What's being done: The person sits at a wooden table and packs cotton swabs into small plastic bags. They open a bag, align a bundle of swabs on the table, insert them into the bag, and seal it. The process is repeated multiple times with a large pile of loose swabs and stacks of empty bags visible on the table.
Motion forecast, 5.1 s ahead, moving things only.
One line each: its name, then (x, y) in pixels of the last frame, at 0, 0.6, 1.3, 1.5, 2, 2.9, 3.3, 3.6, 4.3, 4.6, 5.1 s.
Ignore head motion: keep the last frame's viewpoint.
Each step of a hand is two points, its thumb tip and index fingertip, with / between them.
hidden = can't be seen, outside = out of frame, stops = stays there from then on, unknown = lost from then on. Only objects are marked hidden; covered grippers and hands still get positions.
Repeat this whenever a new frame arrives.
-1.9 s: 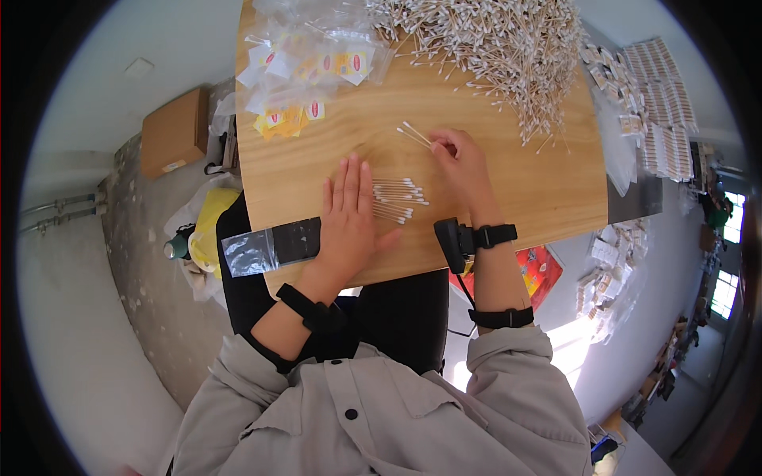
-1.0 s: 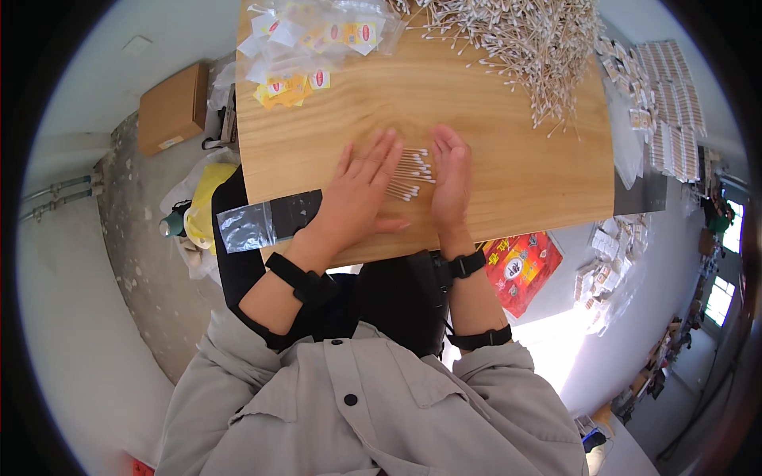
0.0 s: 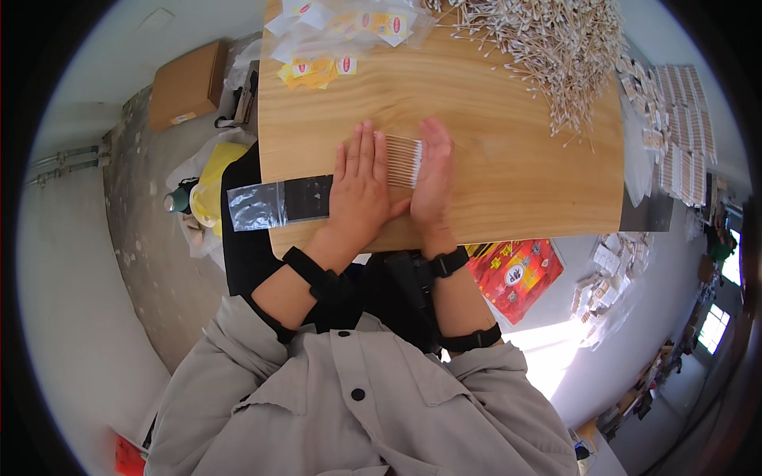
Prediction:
bundle of cotton swabs: (396, 162) (346, 179) (349, 181) (349, 182) (332, 194) (317, 197) (318, 197) (322, 196) (318, 194) (310, 196) (297, 198)
small clear plastic bag: (257, 206) (257, 206) (257, 206) (257, 206) (257, 206) (257, 206) (257, 206) (257, 206) (236, 205) (231, 194) (234, 191)
single cotton swab: hidden hidden (353, 135) (368, 119) (400, 102) stops
left hand: (408, 199)/(377, 131) (372, 214)/(324, 157) unknown
right hand: (446, 146)/(433, 121) (369, 148)/(367, 137) (374, 145)/(375, 135) (379, 141)/(382, 131) (357, 163)/(350, 145) (345, 153)/(343, 129) (343, 152)/(341, 131) (341, 153)/(341, 130) (340, 155)/(338, 132) (330, 158)/(328, 135) (316, 160)/(312, 136)

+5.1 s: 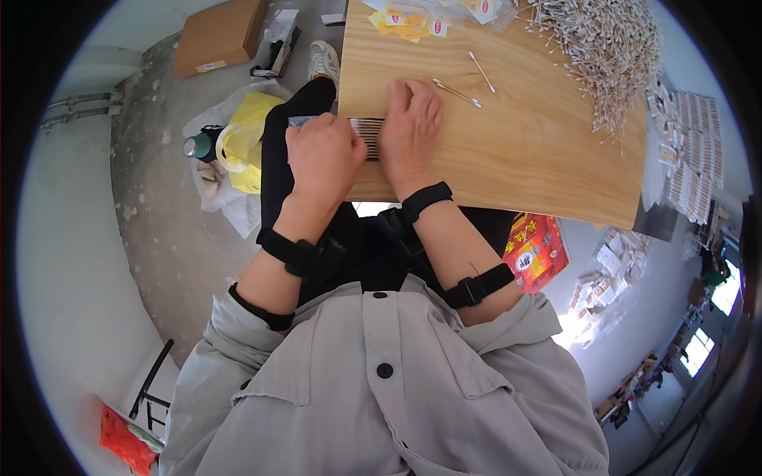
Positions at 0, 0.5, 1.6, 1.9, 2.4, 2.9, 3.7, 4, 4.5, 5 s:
bundle of cotton swabs: (370, 139) (356, 138) (352, 137) stops
small clear plastic bag: (298, 123) (322, 140) (308, 138) (310, 137) (319, 139) (315, 140) (309, 138) stops
yellow paper label: hidden hidden hidden hidden hidden (396, 38) (421, 57) (419, 56) (423, 52) (385, 100)
left hand: (354, 137)/(346, 142) (309, 118)/(302, 119) (326, 126)/(330, 126) (327, 125)/(330, 127) (268, 129)/(285, 122) (282, 130)/(299, 124) (252, 114)/(260, 117) (230, 122)/(240, 117) (255, 138)/(263, 130) (357, 159)/(349, 139)
right hand: (392, 107)/(393, 82) (381, 105)/(382, 81) (384, 126)/(397, 100) (369, 127)/(388, 102) (416, 47)/(426, 21) (406, 52)/(408, 26) (420, 72)/(421, 47) (422, 67)/(423, 45) (430, 62)/(428, 44) (387, 92)/(380, 96)

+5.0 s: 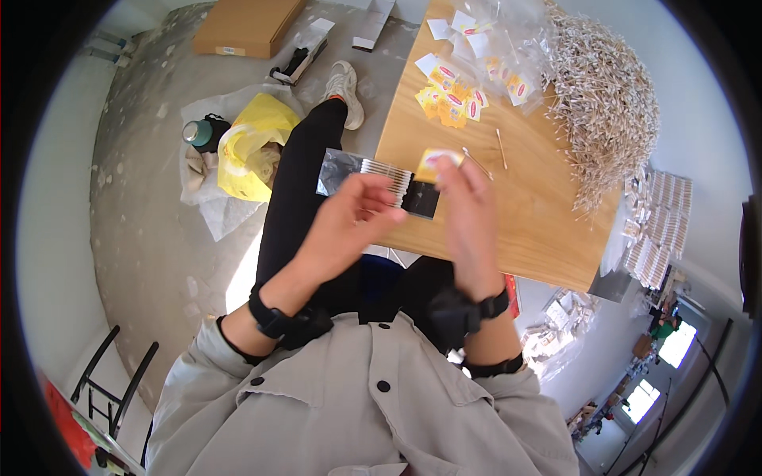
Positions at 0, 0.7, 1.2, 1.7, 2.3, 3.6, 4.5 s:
small clear plastic bag: (343, 170) (343, 170) (351, 174) (353, 174) (359, 176) stops
yellow paper label: (437, 165) (401, 222) (420, 189) (393, 186) (386, 186) (379, 183) (379, 183)
left hand: (397, 210)/(390, 187) (392, 227)/(380, 227) (328, 157)/(319, 147) (344, 170)/(344, 174) (354, 146)/(359, 162) (457, 226)/(474, 180) (464, 221)/(478, 175)
right hand: (441, 158)/(428, 157) (404, 224)/(402, 221) (431, 190)/(438, 181) (406, 185)/(414, 176) (433, 177)/(435, 157) (493, 173)/(502, 170) (584, 111)/(581, 115)

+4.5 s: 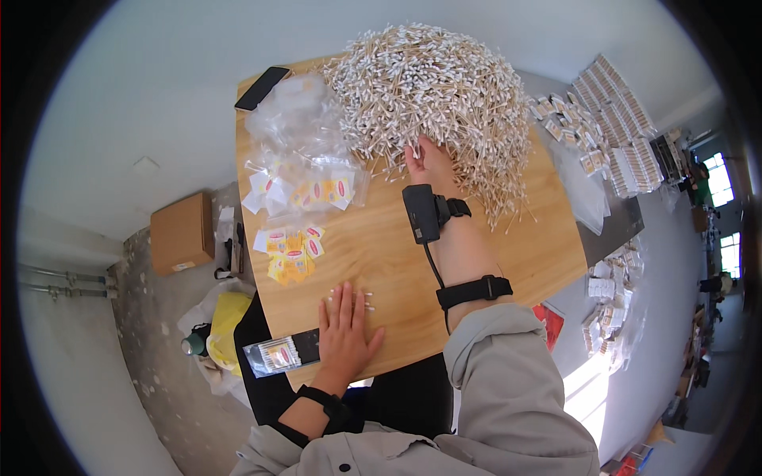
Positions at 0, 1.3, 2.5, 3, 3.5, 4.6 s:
bundle of cotton swabs: (363, 300) hidden (364, 296) (364, 288) stops
right hand: (418, 134)/(427, 136) (391, 217)/(394, 203) (375, 273)/(374, 262) (387, 237)/(388, 230) (375, 284)/(380, 280) (366, 266)/(370, 262)

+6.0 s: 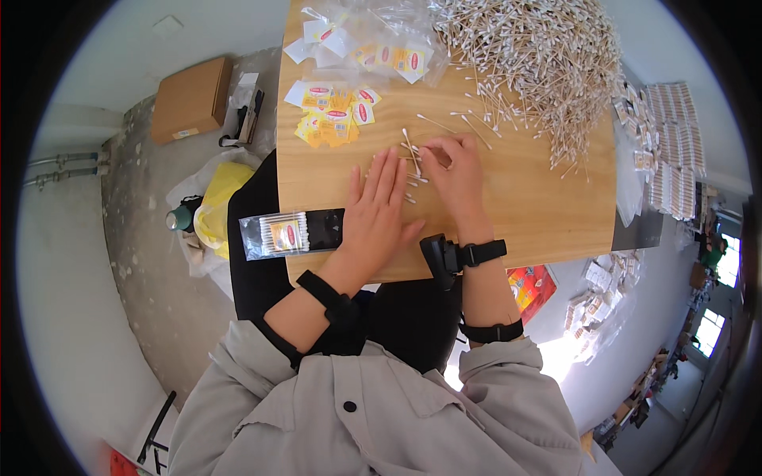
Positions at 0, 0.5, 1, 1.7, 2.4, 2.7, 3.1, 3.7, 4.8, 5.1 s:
bundle of cotton swabs: (411, 174) (410, 183) (417, 185) (413, 192) (404, 195) (413, 201) (410, 208) hidden (404, 206) (402, 203)
left hand: (419, 223)/(403, 162) (416, 228)/(403, 166) (418, 224)/(410, 160) (412, 235)/(405, 170) (405, 237)/(392, 168) (407, 238)/(406, 172) (414, 249)/(396, 188) unknown
right hand: (420, 157)/(426, 149) (451, 150)/(453, 146) (447, 141)/(449, 132) (431, 188)/(433, 182) (427, 179)/(422, 165) (482, 147)/(490, 137) (442, 168)/(444, 162) (429, 161)/(432, 153) (457, 196)/(459, 173) (449, 195)/(446, 169)

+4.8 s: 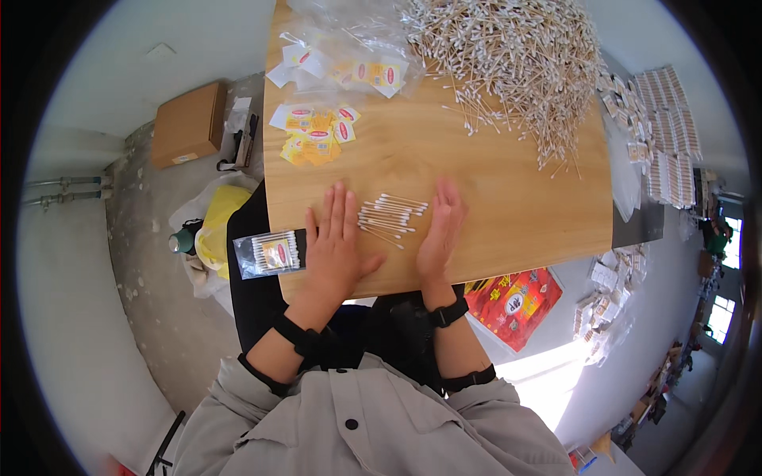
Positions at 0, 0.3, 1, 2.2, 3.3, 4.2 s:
bundle of cotton swabs: (391, 218) (388, 215) (387, 209) (351, 235) (342, 237) (343, 237)
left hand: (379, 254)/(347, 190) (391, 254)/(359, 195) (389, 251)/(351, 183) (360, 266)/(336, 216) (362, 277)/(325, 217) (363, 274)/(326, 217)
right hand: (441, 203)/(443, 181) (433, 204)/(430, 178) (424, 198)/(425, 173) (370, 219)/(371, 191) (352, 210)/(353, 199) (371, 198)/(372, 174)

